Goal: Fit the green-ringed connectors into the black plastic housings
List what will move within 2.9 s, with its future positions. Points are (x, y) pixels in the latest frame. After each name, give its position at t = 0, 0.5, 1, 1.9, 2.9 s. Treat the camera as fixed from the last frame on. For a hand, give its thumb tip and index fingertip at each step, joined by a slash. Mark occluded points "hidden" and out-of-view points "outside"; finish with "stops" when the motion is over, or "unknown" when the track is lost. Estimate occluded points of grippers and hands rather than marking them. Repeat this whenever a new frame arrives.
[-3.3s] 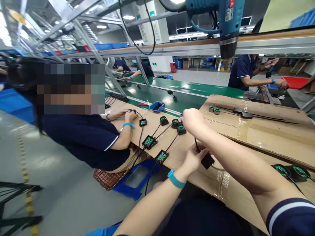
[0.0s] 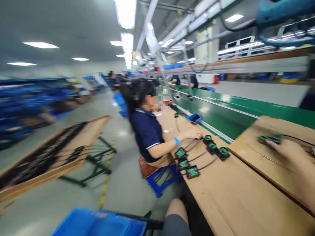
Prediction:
black plastic housing: hidden (218, 194) (233, 187) (241, 195) (238, 197)
black plastic housing: hidden (211, 174) (222, 167) stops
green-ringed connector with cable and box: (276, 139) (256, 175) (253, 210) (257, 212) (245, 191)

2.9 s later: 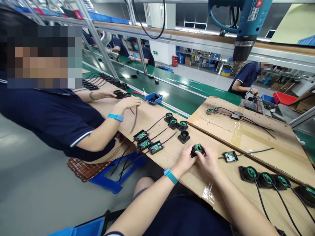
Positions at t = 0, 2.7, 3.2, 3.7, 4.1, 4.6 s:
black plastic housing: (194, 151) outside hidden hidden hidden hidden
black plastic housing: (184, 136) (184, 136) (184, 137) (187, 141) (189, 143) (191, 141)
green-ringed connector with cable and box: (199, 149) outside hidden hidden hidden hidden
right hand: (198, 152)/(200, 144) outside unknown

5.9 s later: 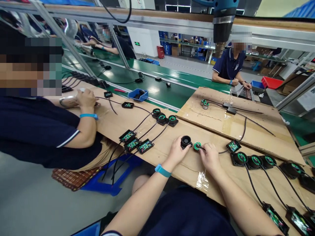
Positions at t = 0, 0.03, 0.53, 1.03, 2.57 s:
black plastic housing: (186, 142) (186, 141) (185, 141) (187, 145) (174, 101)
green-ringed connector with cable and box: (197, 146) (197, 147) (199, 139) (189, 142) (178, 99)
left hand: (189, 145)/(185, 137) (189, 145)/(185, 136) (189, 145)/(186, 136) (186, 147)/(189, 138) (208, 139)/(204, 135)
right hand: (201, 148)/(200, 149) (200, 149)/(200, 147) (195, 141)/(197, 137) (187, 146)/(188, 139) (173, 100)/(178, 102)

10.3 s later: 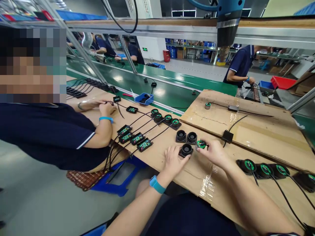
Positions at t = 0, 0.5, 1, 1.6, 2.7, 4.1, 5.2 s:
black plastic housing: (186, 151) (188, 154) (187, 155) (188, 158) (196, 152) (231, 153) hidden
black plastic housing: (192, 138) (192, 138) (192, 138) (192, 138) (192, 138) (192, 138) (197, 149)
green-ringed connector with cable and box: (201, 144) (202, 157) (195, 153) (189, 156) (198, 151) (233, 150) hidden
left hand: (188, 156)/(182, 148) (192, 157)/(187, 146) (189, 158)/(188, 148) (187, 160)/(188, 150) (181, 162)/(181, 144) (222, 162)/(227, 151) (201, 154)/(196, 139)
right hand: (198, 148)/(199, 140) (201, 161)/(200, 151) (193, 157)/(196, 147) (183, 162)/(189, 155) (193, 160)/(194, 151) (258, 213)/(258, 207) (205, 109)/(207, 106)

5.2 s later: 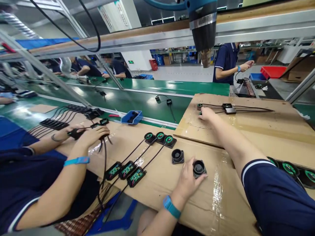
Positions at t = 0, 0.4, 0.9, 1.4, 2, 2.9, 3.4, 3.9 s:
black plastic housing: (199, 168) (192, 171) (191, 175) (195, 182) (195, 184) (195, 182) (190, 177) (190, 175)
green-ringed connector with cable and box: (201, 113) (197, 139) (204, 182) (199, 188) (195, 187) (195, 184) (188, 180) (186, 178)
left hand: (204, 175)/(195, 158) (199, 177)/(189, 165) (196, 180)/(190, 167) (195, 183)/(195, 174) (195, 183)/(195, 175) (201, 184)/(196, 172) (196, 179)/(187, 169) (192, 179)/(188, 163)
right hand: (200, 117)/(202, 112) (194, 142)/(196, 136) (201, 179)/(205, 165) (195, 186)/(198, 176) (192, 186)/(197, 179) (206, 186)/(206, 191) (204, 176)/(206, 180) (189, 180)/(191, 170)

